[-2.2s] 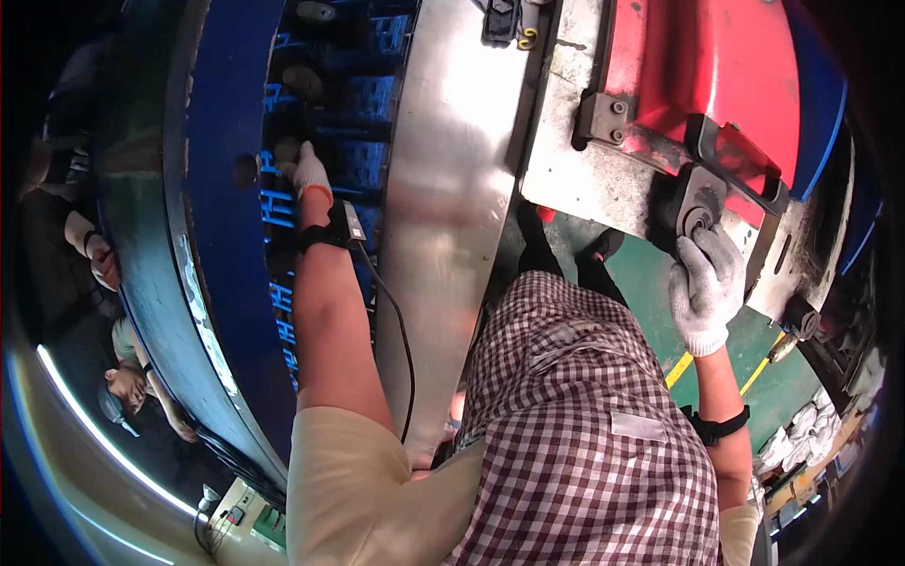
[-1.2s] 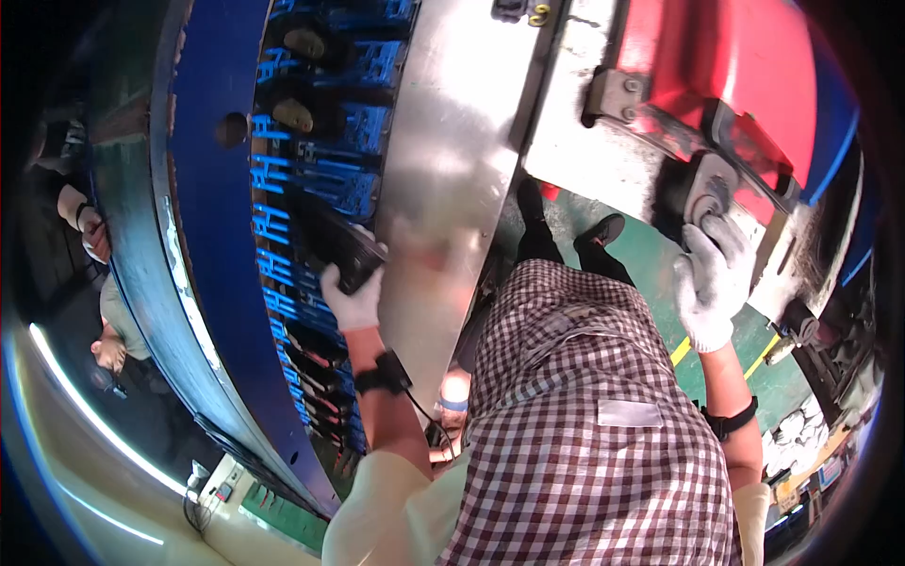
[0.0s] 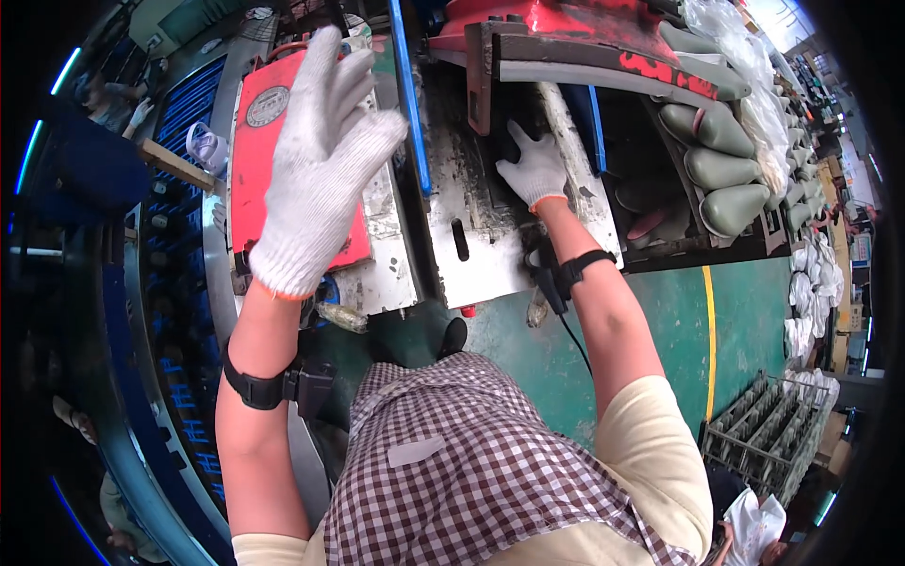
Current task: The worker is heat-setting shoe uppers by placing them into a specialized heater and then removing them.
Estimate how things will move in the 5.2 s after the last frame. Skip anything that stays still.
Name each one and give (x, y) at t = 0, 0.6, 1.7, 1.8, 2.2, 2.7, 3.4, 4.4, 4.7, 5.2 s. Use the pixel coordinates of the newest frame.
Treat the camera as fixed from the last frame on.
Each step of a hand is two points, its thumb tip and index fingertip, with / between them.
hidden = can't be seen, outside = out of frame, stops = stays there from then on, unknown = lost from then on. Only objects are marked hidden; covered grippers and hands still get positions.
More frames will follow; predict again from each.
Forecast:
red press lid with black handle: (262, 163) (262, 163) (262, 163) (262, 163) (262, 163) (232, 186) (229, 188) (239, 185) stops
red press lid with black handle: (573, 35) (604, 43) (516, 123) stops
metal latch with taped lever: (332, 311) (332, 311) (332, 311) (332, 311) (332, 311) (312, 304) (315, 300) (311, 302) (312, 301) (305, 305)
metal latch with taped lever: (539, 276) (539, 276) (559, 257) stops
left hand: (390, 114)/(332, 41) (609, 1)/outside (527, 218)/(543, 208) (526, 219)/(544, 206) (423, 225)/(430, 200) (331, 261)/(310, 257) (336, 262)/(315, 253) stops
right hand: (502, 163)/(511, 122) (510, 163)/(537, 133) (619, 279)/(597, 280) (621, 278)/(600, 276) (510, 293)/(503, 302) (332, 322)/(341, 304) (335, 316)/(344, 298) (335, 316)/(344, 299) (336, 315)/(343, 299) (331, 313)/(342, 313)

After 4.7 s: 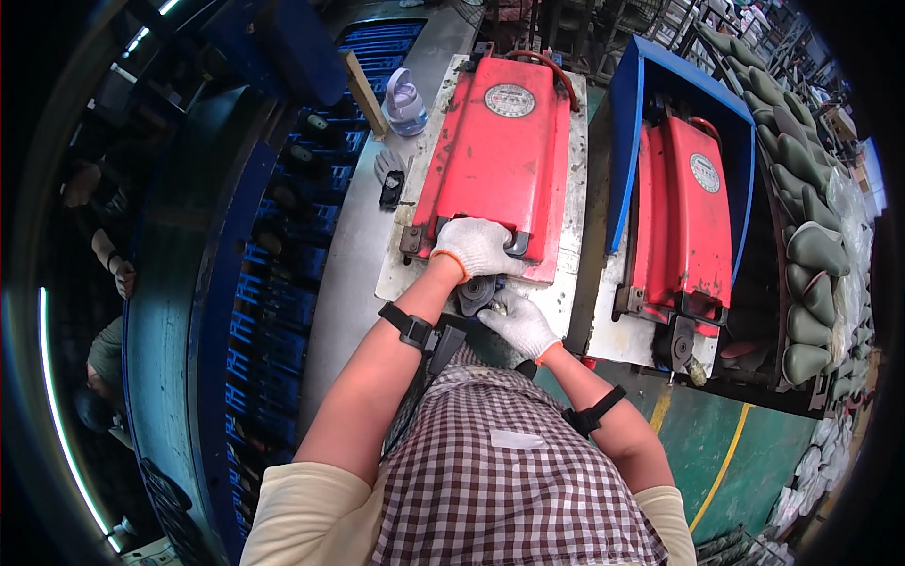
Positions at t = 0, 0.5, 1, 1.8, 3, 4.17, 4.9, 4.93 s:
black shoe on a last: hidden hidden hidden hidden (473, 240) (347, 285) (263, 265) (262, 266)
red press lid with black handle: (496, 160) (498, 161) (492, 160) (493, 156) (457, 83) (457, 83) hidden hidden
metal latch with taped lever: (481, 293) (481, 295) (478, 297) (476, 299) (459, 301) stops
left hand: (523, 274)/(497, 252) (527, 275)/(496, 253) (525, 274)/(498, 253) (526, 256)/(504, 240) (375, 215)/(370, 190) (324, 301)/(361, 289) (273, 265)/(254, 277) (273, 266)/(256, 280)
right hand: (482, 314)/(489, 302) (482, 310)/(488, 314) (472, 318)/(477, 334) (452, 329)/(457, 343) (530, 282)/(501, 241) (370, 304)/(369, 275) (484, 279)/(484, 266) (484, 279)/(483, 265)

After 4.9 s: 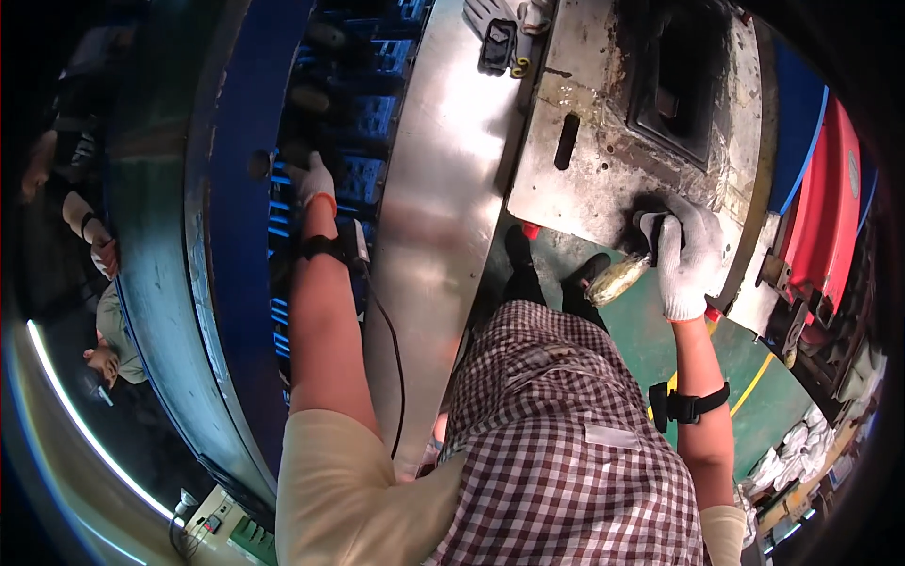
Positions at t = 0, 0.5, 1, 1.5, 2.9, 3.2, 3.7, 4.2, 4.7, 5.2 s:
black shoe on a last: hidden (297, 242) (339, 272) (635, 124) hidden hidden hidden hidden hidden hidden
red press lid with black handle: hidden hidden hidden hidden (772, 121) (720, 67) (697, 61) (704, 65) stops
red press lid with black handle: (824, 215) (824, 215) (824, 215) (824, 215) (824, 215) (824, 215) (824, 215) (824, 215) (831, 217) (846, 232)
metal latch with taped lever: (645, 243) (645, 243) (645, 243) (645, 243) (645, 243) (667, 242) (674, 253) (682, 236) stops
metal latch with taped lever: (792, 338) (792, 338) (792, 338) (792, 338) (792, 338) (792, 338) (792, 338) (792, 338) (781, 322) (800, 360)
left hand: (314, 148)/(290, 168) (267, 250)/(283, 242) (323, 283)/(335, 264) (535, 180)/(524, 126) (851, 185)/(822, 151) (739, 210)/(719, 180) (706, 205)/(686, 177) (730, 159)/(724, 151) (797, 329)/(813, 314) (833, 335)/(849, 337)
right hand: (673, 218)/(673, 197) (680, 223)/(680, 202) (673, 220)/(675, 203) (637, 195)/(669, 121) (639, 287)/(631, 284) (609, 276)/(574, 245) (643, 277)/(615, 283) (788, 312)/(788, 302) (780, 348)/(771, 342) (786, 345)/(786, 336)

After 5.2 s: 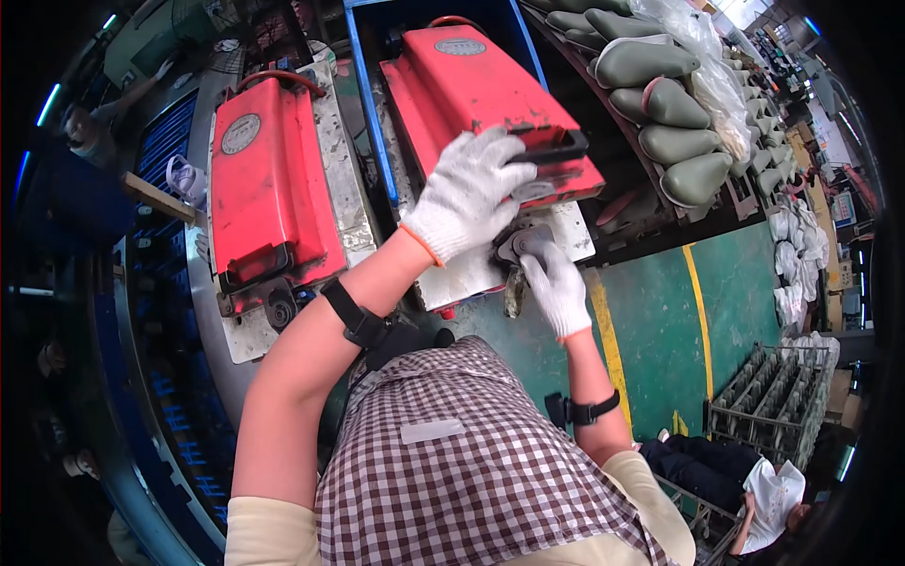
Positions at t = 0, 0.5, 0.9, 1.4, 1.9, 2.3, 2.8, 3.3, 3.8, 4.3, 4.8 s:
black shoe on a last: hidden (468, 128) (470, 204) (356, 311) (336, 334) (342, 333) (331, 346) (311, 356) (319, 373) (322, 391) (329, 378)
red press lid with black handle: (488, 113) (570, 28) (500, 25) stops
metal latch with taped lever: (520, 258) (501, 268) stops
left hand: (511, 199)/(530, 172) outside (325, 138)/(327, 105) (285, 312)/(237, 257) (246, 334)/(221, 311) (248, 338)/(217, 312) (223, 359)/(219, 309) (212, 360)/(222, 332) (217, 367)/(228, 352) (225, 386)/(227, 379) (225, 377)/(229, 354)
right hand: (524, 260)/(529, 252) (467, 167)/(488, 123) (526, 229)/(498, 200) (449, 301)/(403, 288) (429, 312)/(389, 311) (428, 301)/(403, 308) (434, 323)/(392, 311) (420, 344)/(381, 315) (419, 333)/(377, 331) (418, 343)/(383, 334) (428, 338)/(395, 331)

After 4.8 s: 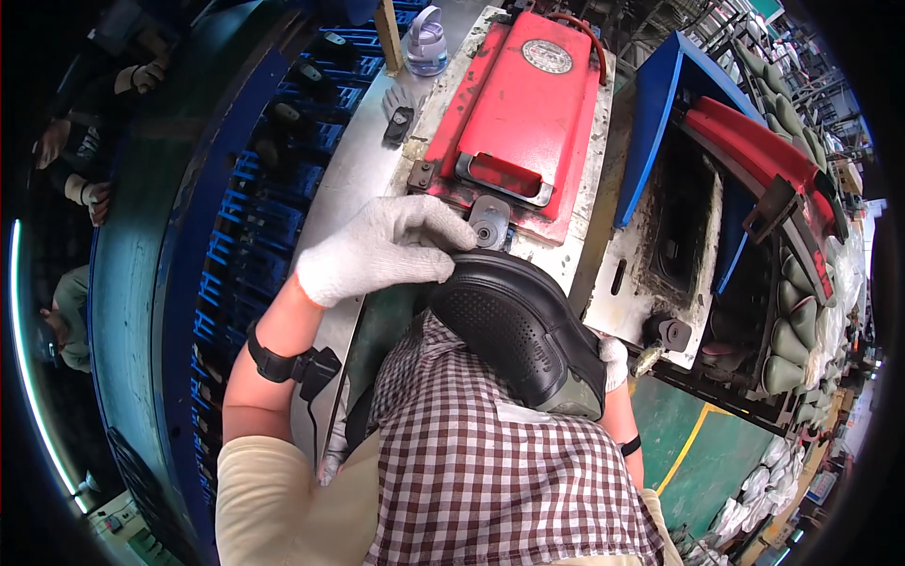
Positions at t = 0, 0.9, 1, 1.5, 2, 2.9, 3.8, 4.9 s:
black shoe on a last: (518, 328) (416, 233) (396, 235) (297, 238) (251, 189) (259, 189) hidden hidden
black shoe on a last: hidden hidden hidden hidden hidden (258, 293) (670, 222) (686, 234)
red press lid with black handle: (766, 177) (766, 177) (766, 177) (766, 177) (766, 177) (766, 177) (766, 177) (766, 235)
left hand: (448, 261)/(467, 242) (357, 222)/(406, 213) (343, 238)/(394, 224) (292, 233)/(296, 231) (265, 193)/(238, 200) (246, 299)/(257, 292) (597, 162)/(570, 74) (808, 226)/(823, 203)
right hand: (600, 351)/(552, 318) (482, 216)/(418, 246) (434, 229)/(399, 251) (490, 270)/(485, 242) (513, 284)/(496, 255) (519, 280)/(501, 255) (650, 245)/(684, 227) (699, 261)/(711, 260)

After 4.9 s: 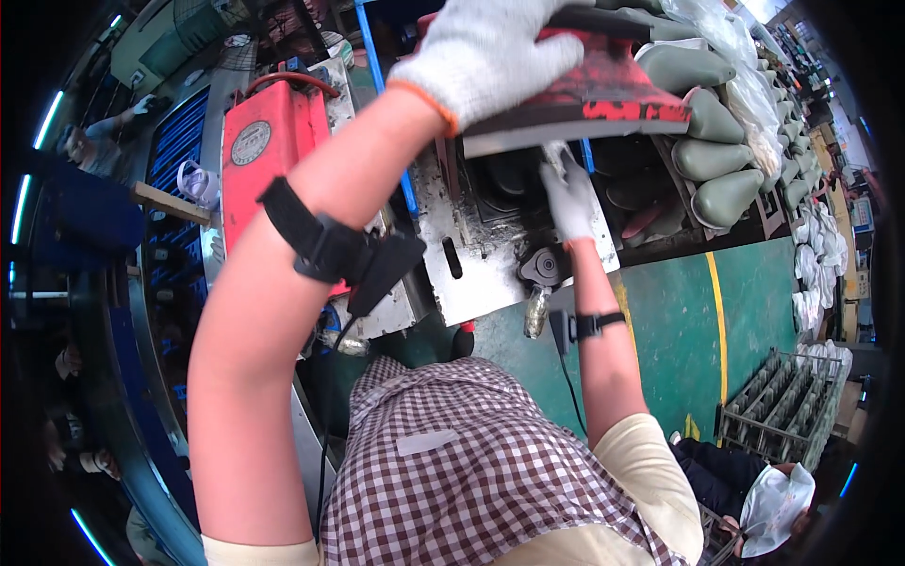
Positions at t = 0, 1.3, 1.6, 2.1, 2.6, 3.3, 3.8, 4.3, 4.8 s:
red press lid with black handle: (271, 156) (271, 156) (271, 156) (271, 156) (271, 156) (271, 156) (271, 156) (305, 185) (299, 195)
red press lid with black handle: (587, 85) outside outside outside (470, 112) (508, 130) stops
metal latch with taped lever: (339, 337) (339, 337) (339, 337) (339, 337) (339, 337) (339, 337) (339, 337) (350, 318) (343, 320)

